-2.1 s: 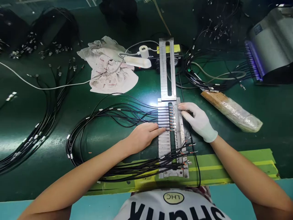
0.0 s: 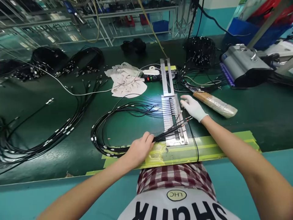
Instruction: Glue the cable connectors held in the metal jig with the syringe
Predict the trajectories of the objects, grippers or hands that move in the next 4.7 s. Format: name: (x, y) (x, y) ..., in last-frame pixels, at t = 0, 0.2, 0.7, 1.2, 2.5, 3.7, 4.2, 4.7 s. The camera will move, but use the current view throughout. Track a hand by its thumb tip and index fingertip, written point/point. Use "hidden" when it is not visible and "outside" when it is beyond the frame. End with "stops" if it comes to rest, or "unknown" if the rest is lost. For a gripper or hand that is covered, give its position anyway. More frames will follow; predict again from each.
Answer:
looped bundle of black cables with connectors: (97, 133) (89, 129) (95, 125) (97, 124) (103, 116) (102, 117) (101, 116) (97, 122)
left hand: (151, 140)/(152, 138) (144, 140)/(143, 135) (139, 131)/(143, 130) (153, 121)/(155, 119) (161, 111)/(167, 109) (161, 115)/(166, 112) (167, 115)/(171, 112) (158, 118)/(161, 120)
right hand: (182, 101)/(181, 97) (189, 105)/(188, 101) (183, 104)/(181, 101) stops

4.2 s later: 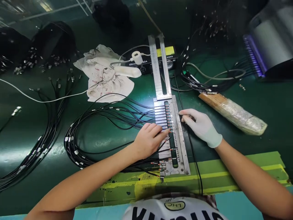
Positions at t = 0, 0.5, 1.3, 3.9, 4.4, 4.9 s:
looped bundle of black cables with connectors: (71, 142) (66, 152) (65, 154) (61, 166) stops
left hand: (162, 137)/(168, 133) (147, 150)/(152, 150) (153, 158)/(156, 156) unknown
right hand: (185, 117)/(180, 114) (185, 120)/(181, 116) (185, 121)/(181, 117) (185, 125)/(179, 120) unknown

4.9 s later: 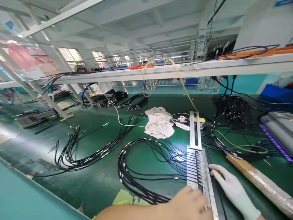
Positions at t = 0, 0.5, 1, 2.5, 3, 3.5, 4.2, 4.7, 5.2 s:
looped bundle of black cables with connectors: (124, 166) (123, 166) (122, 167) (127, 162) (136, 154) (139, 153) (140, 152) (139, 154) (134, 156)
right hand: (214, 172)/(210, 168) (214, 173)/(210, 168) (214, 173)/(211, 168) (214, 172)/(211, 168) (214, 169)/(210, 166) (213, 169)/(209, 165) (213, 168)/(209, 165) (214, 169)/(209, 166) (211, 179)/(207, 174)

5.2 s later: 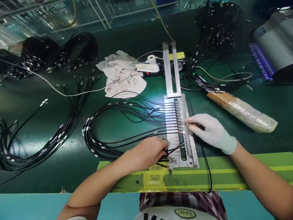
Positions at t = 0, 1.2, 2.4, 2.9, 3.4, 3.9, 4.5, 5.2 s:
looped bundle of black cables with connectors: (88, 134) (88, 134) (101, 129) (106, 126) (97, 131) (94, 133) (98, 132) (111, 127)
left hand: (164, 151)/(165, 154) (156, 153)/(156, 156) (173, 138)/(177, 135) (172, 140)/(177, 136) (174, 140)/(182, 135) (164, 156)/(165, 156) (172, 142)/(177, 141) (174, 139)/(180, 137)
right hand: (190, 126)/(186, 123) (190, 127)/(187, 131) (192, 121)/(187, 125) stops

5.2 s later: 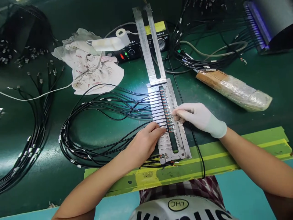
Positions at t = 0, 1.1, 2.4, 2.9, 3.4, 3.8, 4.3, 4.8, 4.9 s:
looped bundle of black cables with connectors: (67, 138) (79, 133) (60, 149) (65, 145) (68, 139) (66, 139) (61, 155) (55, 153) (54, 150)
left hand: (161, 135)/(168, 131) (162, 138)/(167, 132) (159, 149)/(164, 143) (162, 142)/(169, 137) (164, 142)/(169, 137) (157, 145)/(165, 137) (158, 162)/(162, 152) (156, 167)/(157, 168) (155, 166)/(156, 168)
right hand: (177, 112)/(173, 116) (177, 111)/(172, 115) (184, 124)/(178, 119) stops

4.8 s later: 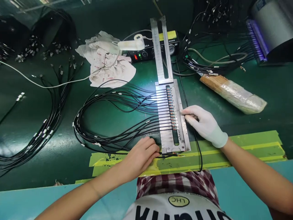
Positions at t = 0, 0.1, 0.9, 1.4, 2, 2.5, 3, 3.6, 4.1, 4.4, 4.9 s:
looped bundle of black cables with connectors: (80, 125) (79, 123) (86, 115) (90, 114) (86, 116) (82, 124) (86, 124) (87, 118) (92, 114) (91, 114) (84, 122)
left hand: (158, 152)/(159, 153) (158, 151)/(158, 153) (152, 138)/(157, 134) (154, 136)/(159, 133) (156, 139)/(164, 132) (163, 144)/(167, 139) (154, 156)/(156, 159) (154, 145)/(162, 141) (156, 141)/(166, 134) (157, 141)/(166, 135) (161, 158)/(164, 152)

